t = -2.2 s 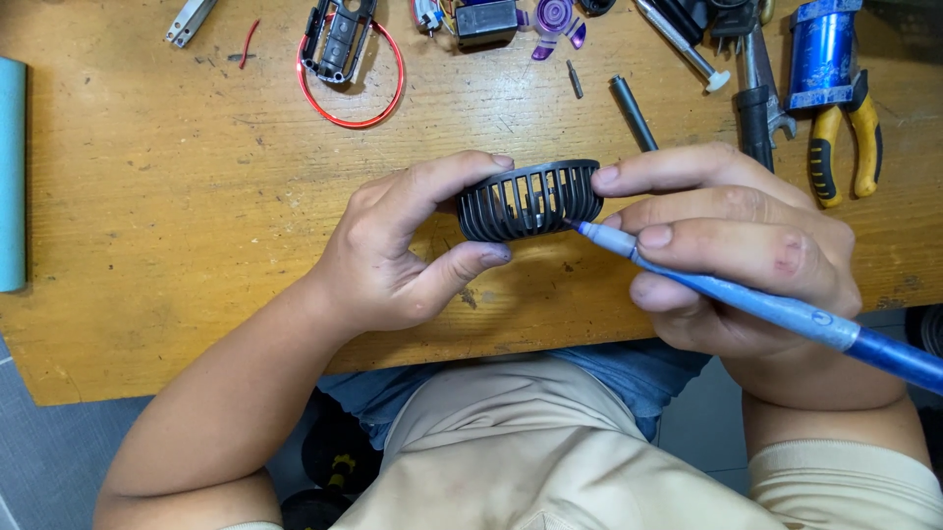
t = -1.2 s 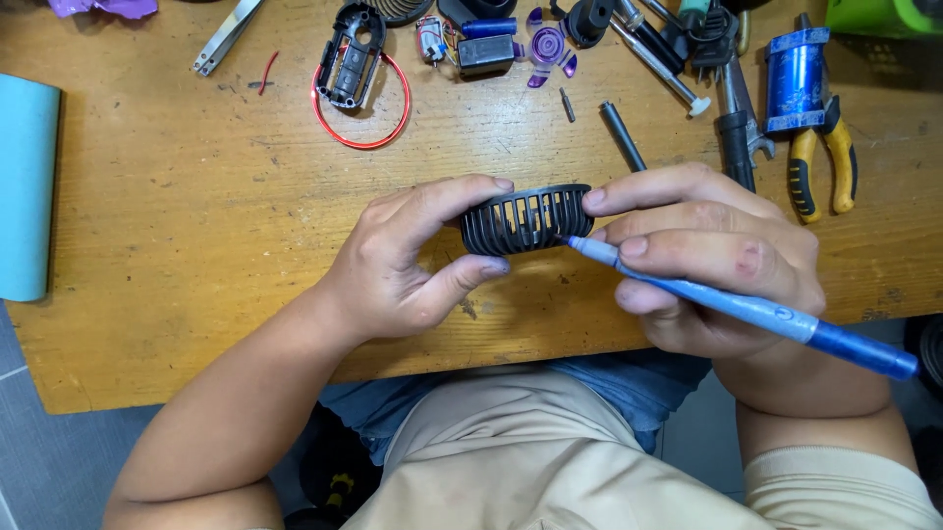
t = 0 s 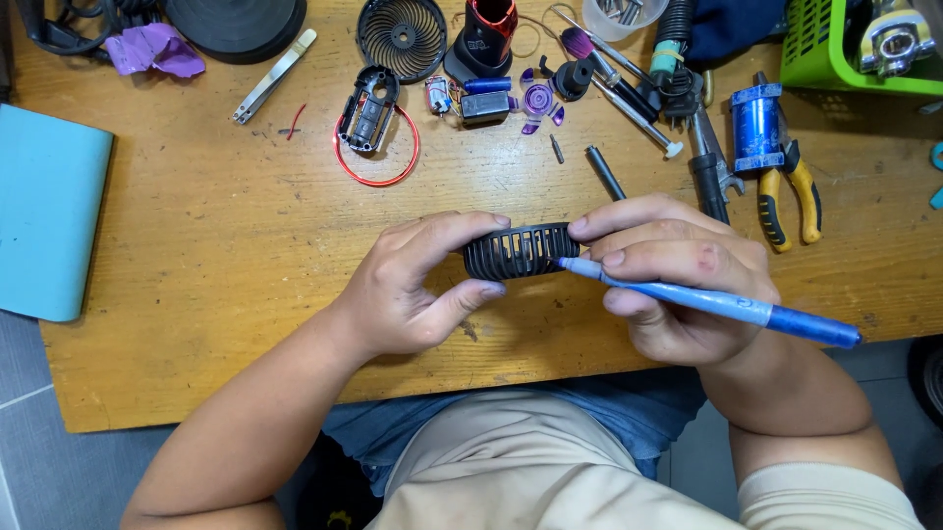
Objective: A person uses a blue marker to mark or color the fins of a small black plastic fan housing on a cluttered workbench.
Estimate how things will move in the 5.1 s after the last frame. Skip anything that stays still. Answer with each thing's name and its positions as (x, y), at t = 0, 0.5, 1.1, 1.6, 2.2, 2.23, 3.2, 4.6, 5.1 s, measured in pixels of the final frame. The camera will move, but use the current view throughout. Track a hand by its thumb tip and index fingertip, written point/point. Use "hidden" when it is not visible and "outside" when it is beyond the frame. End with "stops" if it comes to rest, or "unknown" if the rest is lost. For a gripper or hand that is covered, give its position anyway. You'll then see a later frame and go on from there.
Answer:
black plastic fan housing: (520, 252) (520, 253) (521, 256) (522, 257) (521, 257) (521, 256) (491, 47) (523, 161) (519, 155)
blue marker: (709, 300) (714, 292) (716, 286) (713, 281) (708, 285) (708, 285) hidden hidden hidden
left hand: (497, 287)/(497, 225) (496, 287)/(499, 228) (498, 287)/(503, 230) (499, 289)/(505, 232) (500, 289)/(503, 230) (500, 289)/(504, 230) (468, 104)/(441, 15) (493, 147)/(502, 98) (491, 141)/(501, 96)
right hand: (616, 299)/(611, 264) (616, 291)/(612, 258) (618, 284)/(615, 254) (616, 279)/(617, 246) stops

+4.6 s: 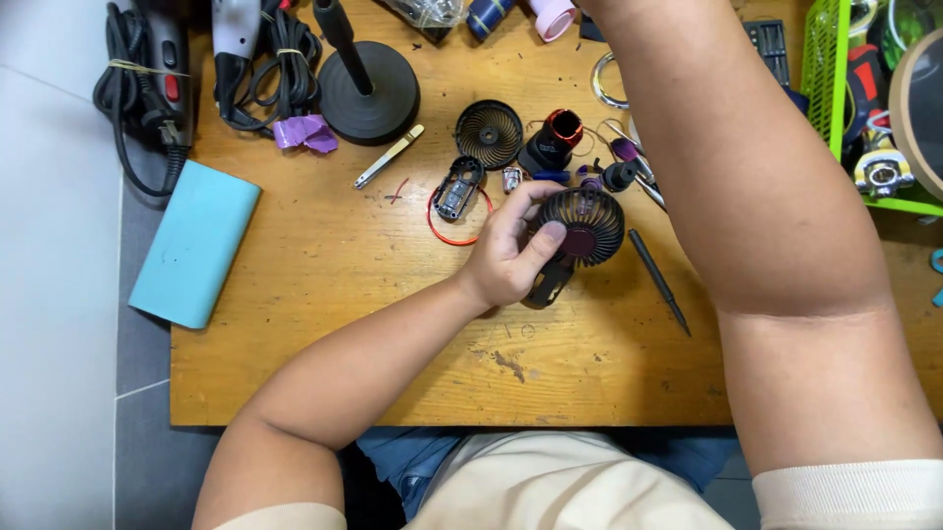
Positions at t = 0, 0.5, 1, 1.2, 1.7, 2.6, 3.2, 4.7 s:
black plastic fan housing: (578, 233) (574, 228) (573, 211) (586, 218) (598, 240) (606, 241) stops
blue marker: hidden hidden hidden (788, 210) (789, 272) (770, 266) (763, 272) (760, 274)
left hand: (556, 221)/(565, 186) (555, 217)/(564, 184) (555, 221)/(556, 180) (565, 239)/(563, 192) (571, 265)/(568, 219) (589, 266)/(593, 219) stops

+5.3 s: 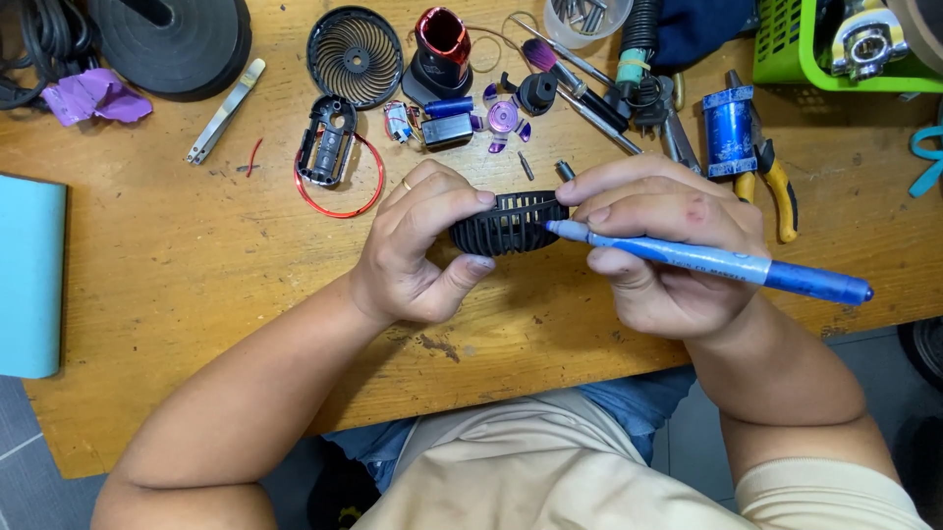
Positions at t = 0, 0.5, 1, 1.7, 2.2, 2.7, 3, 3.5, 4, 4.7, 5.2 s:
blue marker: (709, 259) (704, 260) (703, 253) (706, 259) (697, 264) (694, 264) (693, 262) (685, 264) (665, 273) (663, 268) (649, 269)
left hand: (487, 258)/(486, 200) (487, 258)/(487, 200) (488, 258)/(487, 201) (484, 256)/(485, 195) (484, 253)/(479, 192) (481, 251)/(474, 186) (483, 250)/(471, 183) (482, 246)/(467, 178) (482, 248)/(466, 182) (480, 239)/(471, 176) (477, 234)/(469, 170)
right hand: (598, 254)/(598, 220) (599, 256)/(598, 221) (599, 249)/(600, 215) (600, 256)/(595, 223) (593, 264)/(588, 229) (591, 265)/(586, 227) (591, 263)/(587, 225) (584, 262)/(582, 222) (573, 266)/(574, 228) (570, 255)/(572, 222) (560, 259)/(562, 222)

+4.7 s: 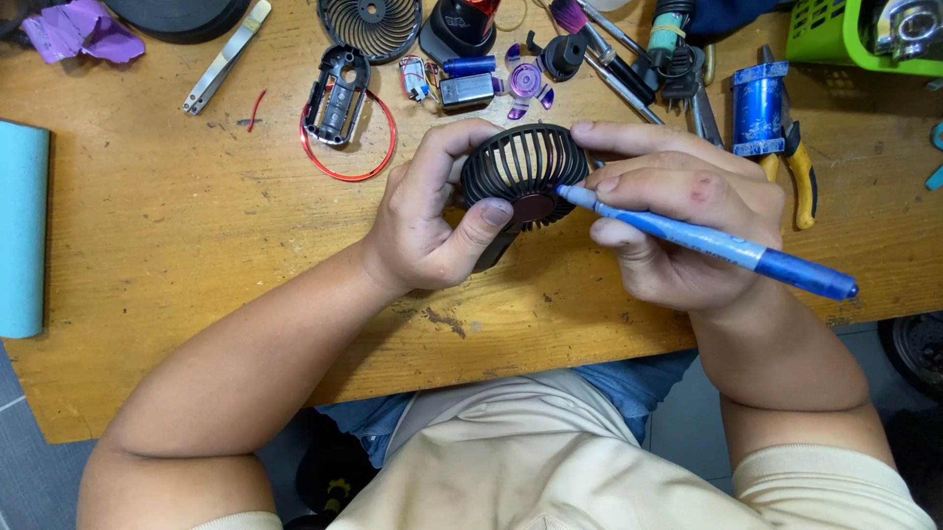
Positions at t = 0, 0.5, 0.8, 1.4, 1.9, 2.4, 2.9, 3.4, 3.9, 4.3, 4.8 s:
blue marker: (707, 241) (691, 243) (699, 231) (689, 242) (697, 238) (682, 240) (670, 244) (668, 245) (674, 247) (685, 244) (694, 245)
right hand: (608, 225)/(607, 191) (596, 229)/(596, 190) (595, 220)/(597, 186) (593, 226)/(594, 191) (598, 226)/(601, 186) (587, 223)/(588, 192) (581, 229)/(582, 196) (582, 230)/(579, 200) (582, 226)/(585, 196) (592, 225)/(595, 192) (595, 227)/(596, 194)

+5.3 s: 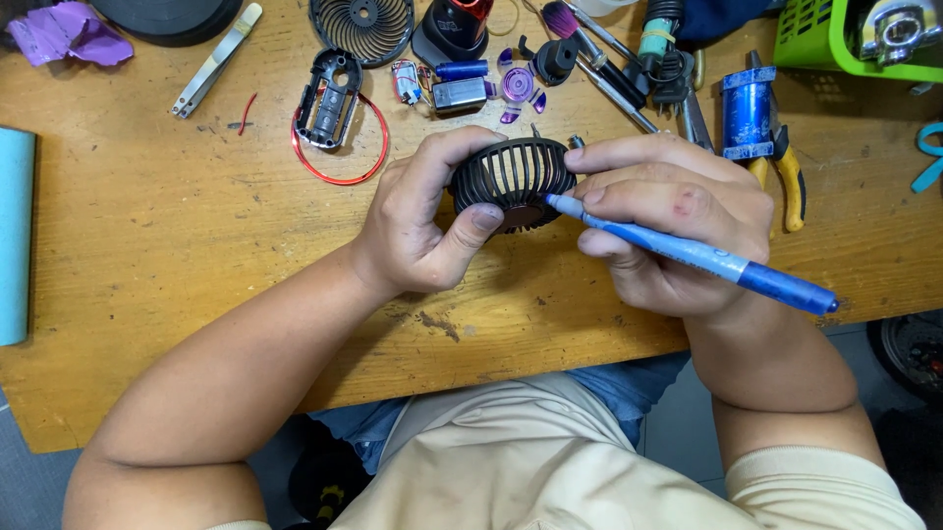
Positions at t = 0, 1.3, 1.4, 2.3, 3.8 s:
blue marker: (693, 252) (712, 245) (716, 242) (737, 230) (735, 237)
left hand: (494, 209)/(491, 140) (499, 219)/(498, 146) (500, 220)/(498, 148) (501, 229)/(504, 154) (502, 235)/(509, 163)
right hand: (589, 237)/(595, 200) (606, 235)/(607, 199) (605, 234)/(604, 197) (624, 230)/(620, 199) (619, 239)/(614, 204)

